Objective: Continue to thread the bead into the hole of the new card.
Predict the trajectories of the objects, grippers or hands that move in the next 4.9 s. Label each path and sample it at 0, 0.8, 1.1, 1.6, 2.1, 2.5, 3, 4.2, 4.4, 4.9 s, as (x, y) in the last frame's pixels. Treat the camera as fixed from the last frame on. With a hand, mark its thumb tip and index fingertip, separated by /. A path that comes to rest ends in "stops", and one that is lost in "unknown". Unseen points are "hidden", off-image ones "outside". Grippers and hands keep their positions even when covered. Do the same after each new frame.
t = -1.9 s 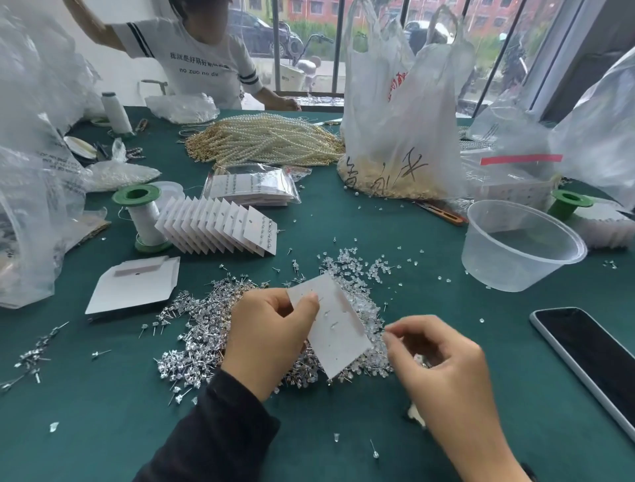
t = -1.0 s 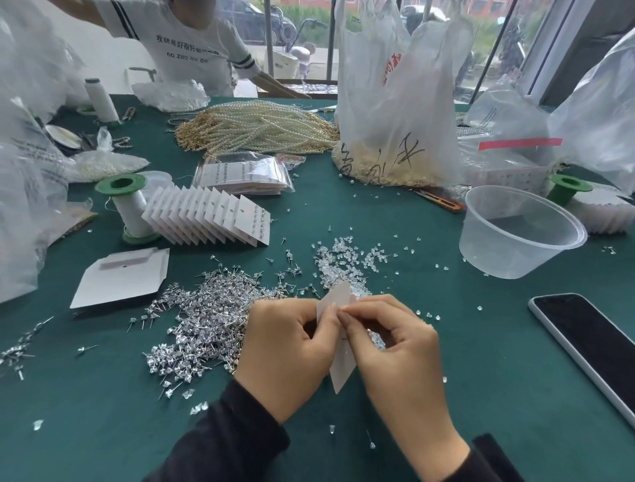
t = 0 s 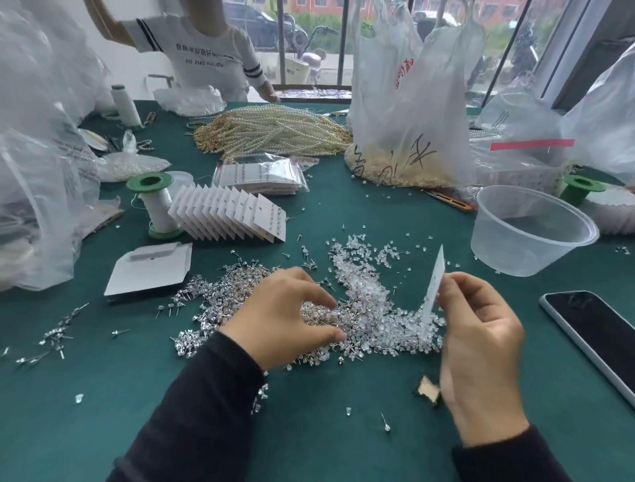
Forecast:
white earring display card: (434, 284) (431, 300) (422, 305) (392, 327) (383, 334) (373, 321) (343, 286) (354, 290) (353, 291) (366, 299)
silver stud earring: (386, 425) (393, 436) (398, 333) (385, 290) hidden hidden hidden hidden hidden hidden
left hand: (352, 330)/(345, 304) (409, 435)/(418, 420) (387, 339)/(404, 338) (390, 296)/(393, 288) (388, 293)/(376, 282) (384, 280)/(379, 291) (314, 270)/(314, 278) (323, 281)/(326, 288) (320, 278)/(327, 287) (332, 287)/(341, 300)
right hand: (436, 276)/(436, 277) (431, 282)/(431, 279) (429, 284)/(392, 275) (384, 303)/(349, 278) (373, 314)/(343, 291) (370, 304)/(371, 305) (414, 276)/(403, 266) (405, 307)/(403, 307) (407, 299)/(399, 303) (386, 272)/(387, 273)

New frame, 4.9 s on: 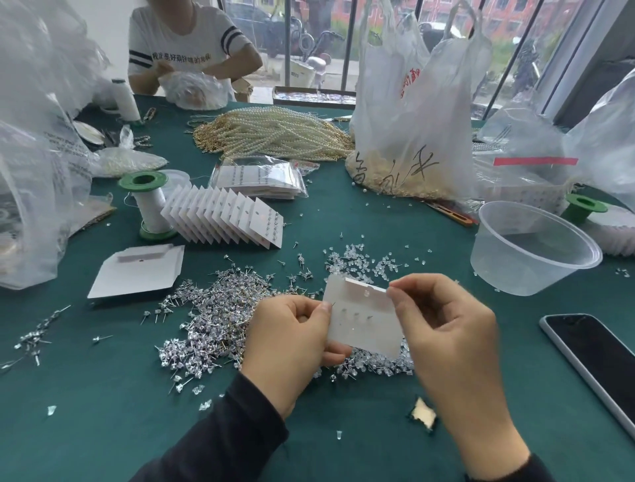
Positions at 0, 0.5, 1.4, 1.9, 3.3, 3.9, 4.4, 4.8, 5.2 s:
white earring display card: (363, 316) (346, 312) (352, 318) (370, 295) (386, 284) (371, 290) (362, 294) (361, 295) (370, 291)
left hand: (327, 300)/(336, 315) (334, 301)/(342, 321) (338, 298)/(343, 325) (375, 297)/(380, 287) (330, 305)/(328, 309) (333, 305)/(330, 311) (344, 300)/(326, 311) (332, 292)/(324, 296) (344, 305)/(335, 275)
right hand: (385, 289)/(386, 291) (342, 307)/(338, 308) (349, 314)/(346, 320) (378, 288)/(357, 290) (414, 282)/(411, 279) (402, 289)/(392, 284) (394, 295)/(380, 289) (392, 297)/(381, 293) (400, 289)/(384, 280)

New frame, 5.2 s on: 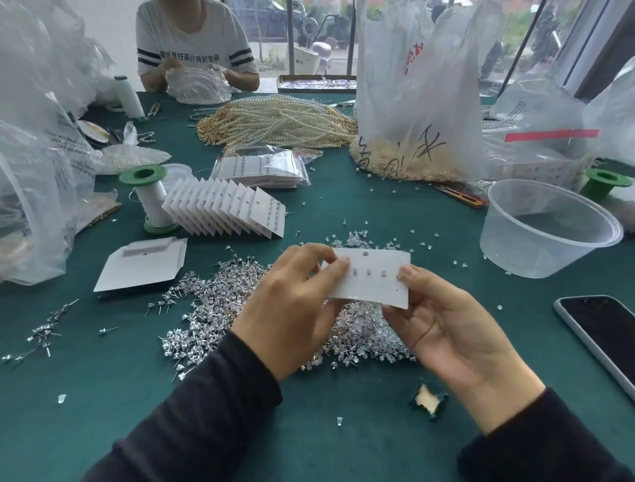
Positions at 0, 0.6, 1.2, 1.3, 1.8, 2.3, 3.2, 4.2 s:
white earring display card: (368, 276) (312, 250) (329, 265) (329, 267) (336, 270) (337, 275) (422, 239) (401, 255)
left hand: (343, 291)/(334, 262) (306, 264)/(313, 273) (325, 276)/(331, 286) (324, 278)/(330, 290) (331, 284)/(341, 298) (332, 283)/(343, 306) (332, 276)/(336, 267) (325, 273)/(327, 281)
right hand: (399, 273)/(383, 265) (396, 298)/(388, 300) (378, 278)/(378, 284) (397, 282)/(389, 284) (341, 291)/(338, 291) (341, 297)/(336, 296) (421, 246)/(420, 251) (400, 261)/(400, 261)

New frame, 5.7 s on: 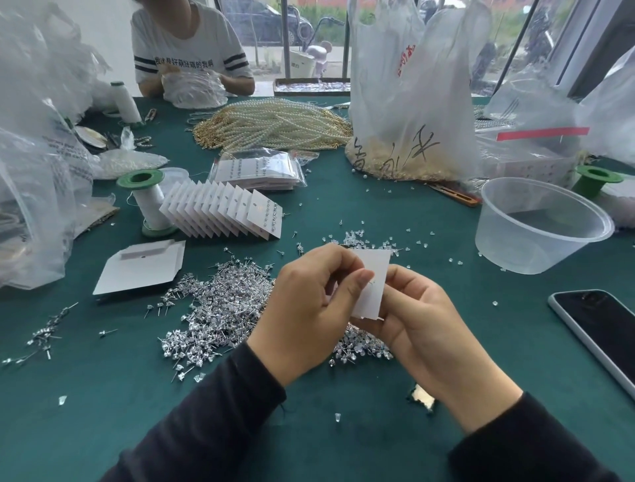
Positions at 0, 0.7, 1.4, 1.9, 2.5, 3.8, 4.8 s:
white earring display card: (367, 283) (358, 281) (325, 247) (337, 272) (356, 300) (352, 315) (350, 303)
left hand: (370, 268)/(364, 279) (360, 262)/(350, 273) (293, 245)/(297, 247) (304, 259)/(310, 269) (333, 279)/(340, 295) (336, 274)/(340, 301) (344, 266)/(345, 302)
right hand: (363, 282)/(346, 280) (360, 279)/(355, 283) (390, 305)/(389, 301) (391, 286)/(385, 286) (363, 286)/(359, 282) (343, 289)/(343, 291) (355, 282)/(352, 286)

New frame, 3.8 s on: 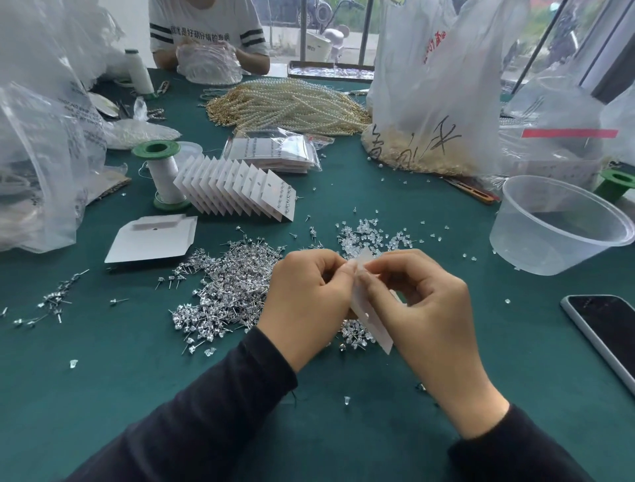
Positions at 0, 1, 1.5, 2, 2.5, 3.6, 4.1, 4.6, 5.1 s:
white earring display card: (368, 301) (368, 288) (410, 286) (387, 282) (379, 310) (358, 300) (275, 255) (271, 260) (268, 264)
left hand: (354, 259)/(356, 286) (365, 250)/(363, 287) (355, 328)/(359, 334) (324, 261)/(324, 265) (353, 287)/(354, 278) (347, 271)/(354, 293) (243, 226)/(247, 248) (237, 233)/(242, 252) (234, 239)/(237, 259)
right hand: (360, 275)/(362, 276) (374, 268)/(372, 272) (425, 256)/(380, 242) (418, 260)/(372, 245) (392, 272)/(346, 269) (346, 291)/(347, 263) (254, 383)/(245, 371) (256, 398)/(259, 392) (261, 359)/(255, 364)

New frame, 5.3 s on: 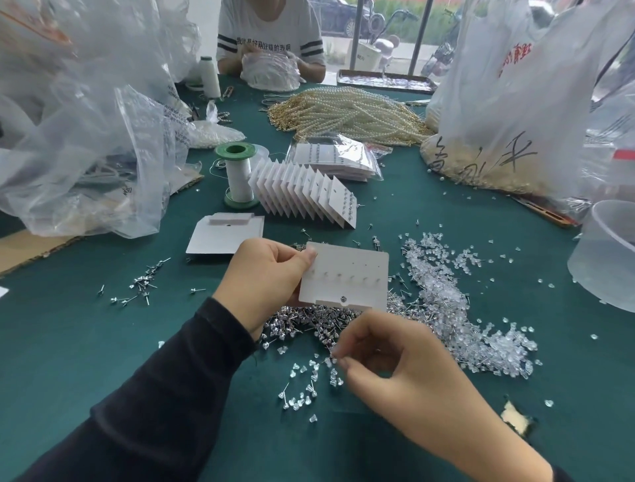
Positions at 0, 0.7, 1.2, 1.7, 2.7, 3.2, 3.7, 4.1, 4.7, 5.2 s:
white earring display card: (344, 277) (334, 262) (365, 305) (383, 321) (380, 323) (378, 333) (377, 333) (373, 335) (410, 314) (380, 334)
left hand: (314, 249)/(319, 268) (301, 236)/(301, 253) (348, 270)/(348, 294) (372, 285)/(370, 312) (377, 289)/(374, 311) (378, 287)/(361, 322) (380, 285)/(360, 318) (377, 287)/(360, 321) (230, 273)/(237, 269) (384, 294)/(386, 285)
right hand: (337, 363)/(332, 359) (329, 355)/(333, 351) (366, 302)/(373, 304) (378, 294)/(376, 289) (376, 299)/(378, 293) (368, 306)/(371, 299) (377, 303)/(374, 303) (375, 305)/(370, 303) (410, 299)/(417, 280) (376, 321)/(373, 296)

